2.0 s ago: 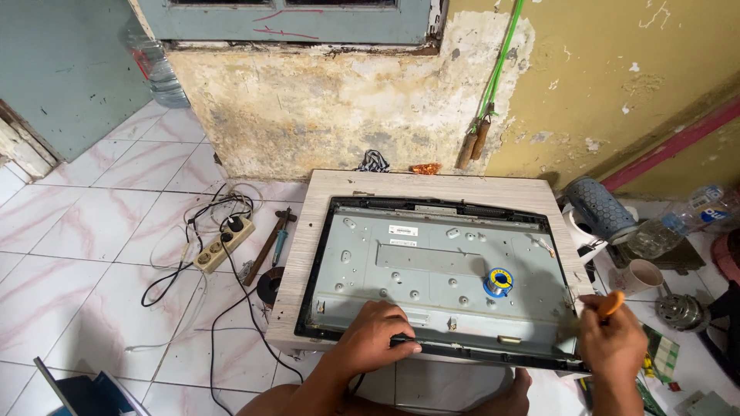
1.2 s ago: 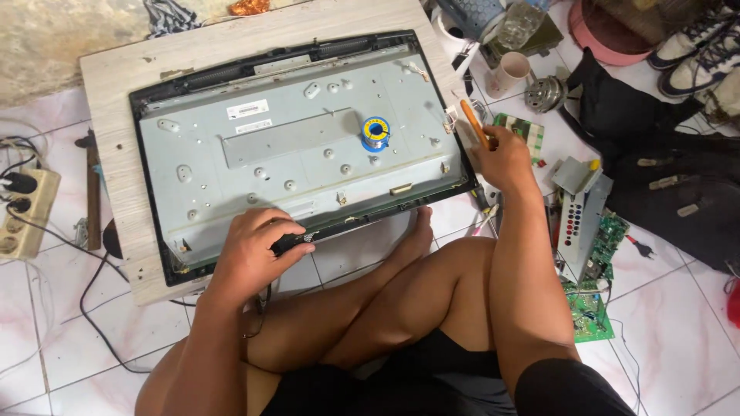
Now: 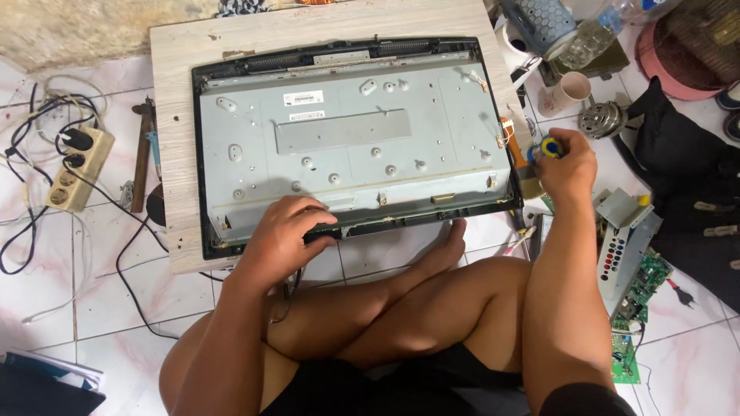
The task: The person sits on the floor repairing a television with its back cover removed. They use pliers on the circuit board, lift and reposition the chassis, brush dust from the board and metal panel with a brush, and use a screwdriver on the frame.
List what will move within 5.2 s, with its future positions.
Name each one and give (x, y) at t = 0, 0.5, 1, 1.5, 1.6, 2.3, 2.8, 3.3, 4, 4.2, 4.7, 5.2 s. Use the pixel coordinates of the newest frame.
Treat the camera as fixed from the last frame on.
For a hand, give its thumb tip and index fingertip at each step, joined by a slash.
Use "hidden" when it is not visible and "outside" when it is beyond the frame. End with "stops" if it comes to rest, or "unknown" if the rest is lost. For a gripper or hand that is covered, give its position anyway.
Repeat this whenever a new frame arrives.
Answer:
television with open back: (353, 148) (355, 151) (355, 148) (350, 152) (349, 152) (350, 156) (340, 137) (343, 136) (333, 139) (339, 137) stops
blue and yellow solder spool: (547, 149) (538, 149) (526, 154) stops
left hand: (332, 244)/(332, 220) (325, 229)/(324, 213) (312, 215)/(308, 202) (267, 195)/(261, 189) (254, 189)/(249, 185) (202, 186)/(197, 180) (337, 230)/(338, 228) (308, 212)/(298, 201) (189, 231)/(215, 207) (195, 232)/(220, 206) (198, 236)/(220, 211) (189, 234)/(215, 205)
right hand: (537, 155)/(554, 135) (536, 145)/(549, 129) (534, 139)/(536, 139) (412, 222)/(409, 212) (401, 221)/(400, 214) (404, 205)/(406, 207) (397, 202)/(401, 202) (395, 196)/(400, 196) (399, 200)/(404, 200) (399, 201)/(403, 199) (404, 203)/(406, 199) (402, 206)/(405, 203)

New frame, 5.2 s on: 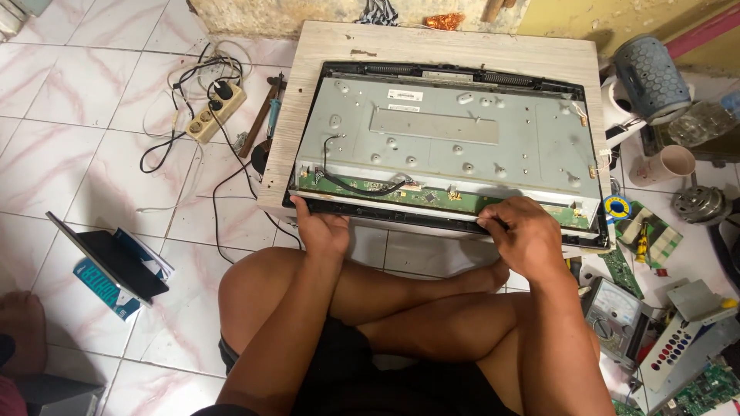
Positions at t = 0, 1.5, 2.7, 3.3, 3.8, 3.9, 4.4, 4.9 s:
television with open back: (439, 150) (445, 157) (441, 157) (428, 157) (435, 157) (435, 158) (442, 157) (452, 164)
left hand: (292, 197)/(317, 182) (286, 207)/(292, 199) (294, 211)/(306, 194) (301, 218)/(303, 190) (307, 211)/(317, 194) (307, 211)/(316, 194) (315, 209)/(329, 197) (314, 205)/(331, 186)
right hand: (483, 219)/(487, 217) (505, 239)/(501, 232) (599, 258)/(601, 239) (597, 256)/(599, 232) (591, 254)/(597, 235) (592, 253)/(597, 235) (588, 261)/(592, 241) (579, 268)/(586, 247)

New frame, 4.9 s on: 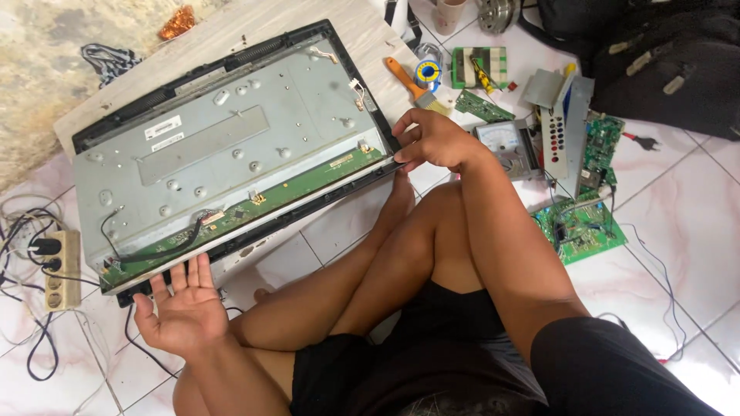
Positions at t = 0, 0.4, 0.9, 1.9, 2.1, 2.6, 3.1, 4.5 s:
television with open back: (229, 162) (237, 152) (236, 157) (274, 157) (268, 160) (239, 162) (219, 175) (233, 167)
left hand: (138, 295)/(155, 261) (150, 280)/(178, 265) (148, 282)/(184, 267) (169, 286)/(177, 274) (181, 273)/(193, 267) (187, 264)/(193, 255) (211, 263)/(211, 254) (240, 244)/(241, 242)

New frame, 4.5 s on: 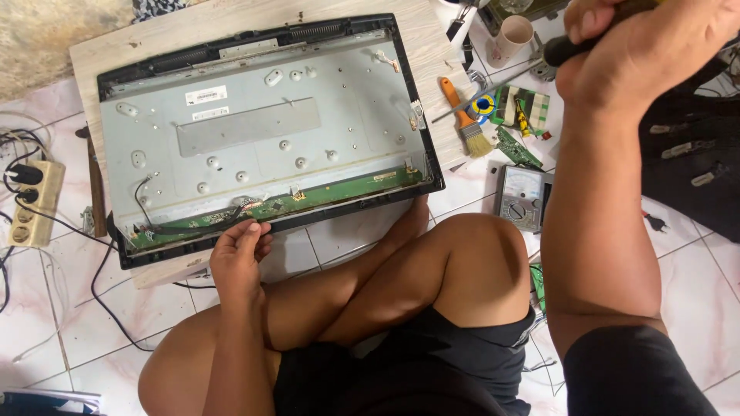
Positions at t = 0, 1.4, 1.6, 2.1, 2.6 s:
long black and yellow screwdriver: (543, 60) (507, 29) (486, 18) (471, 24) (474, 34)
left hand: (254, 225)/(253, 222) (259, 219)/(259, 215) (260, 218)/(260, 215) (264, 224)/(263, 220) (273, 230)/(270, 225)
right hand: outside/(621, 25) outside outside outside/(497, 5) outside

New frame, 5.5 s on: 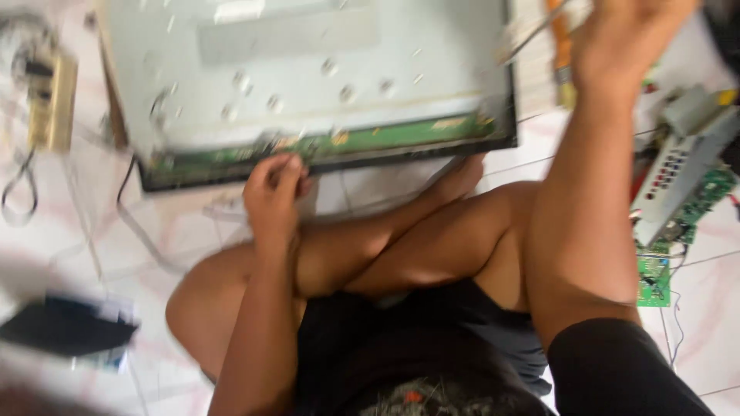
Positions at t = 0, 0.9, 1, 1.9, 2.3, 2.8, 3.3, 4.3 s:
television with open back: (312, 69) (322, 62) (335, 60) (341, 60) stops
long black and yellow screwdriver: hidden outside outside outside outside outside (678, 3) (651, 21)
small metal bracket: (505, 46) (505, 46) (505, 46) (505, 46) (505, 46) (505, 46) (512, 57) (515, 60)
left hand: (294, 161)/(292, 158) (303, 170)/(302, 169) (332, 174)/(329, 173) (506, 64)/(522, 24) (509, 60)/(528, 32) outside (501, 73)/(516, 25) (501, 77)/(515, 25)

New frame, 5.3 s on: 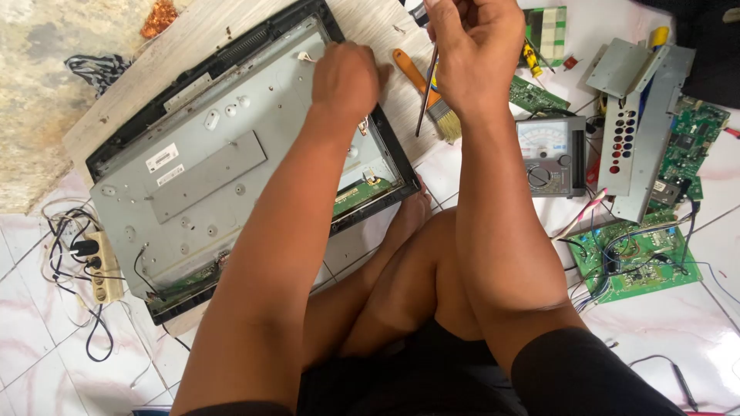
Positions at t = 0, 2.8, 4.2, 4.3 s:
television with open back: (245, 171) (245, 171) (255, 183) (255, 185)
long black and yellow screwdriver: (435, 58) hidden (378, 67) (378, 67)
left hand: (391, 70)/(369, 72) (147, 265)/(142, 260) (275, 256)/(298, 250) (276, 255)/(298, 250)
right hand: outside/(433, 7) outside (408, 92)/(386, 76) (409, 92)/(385, 78)

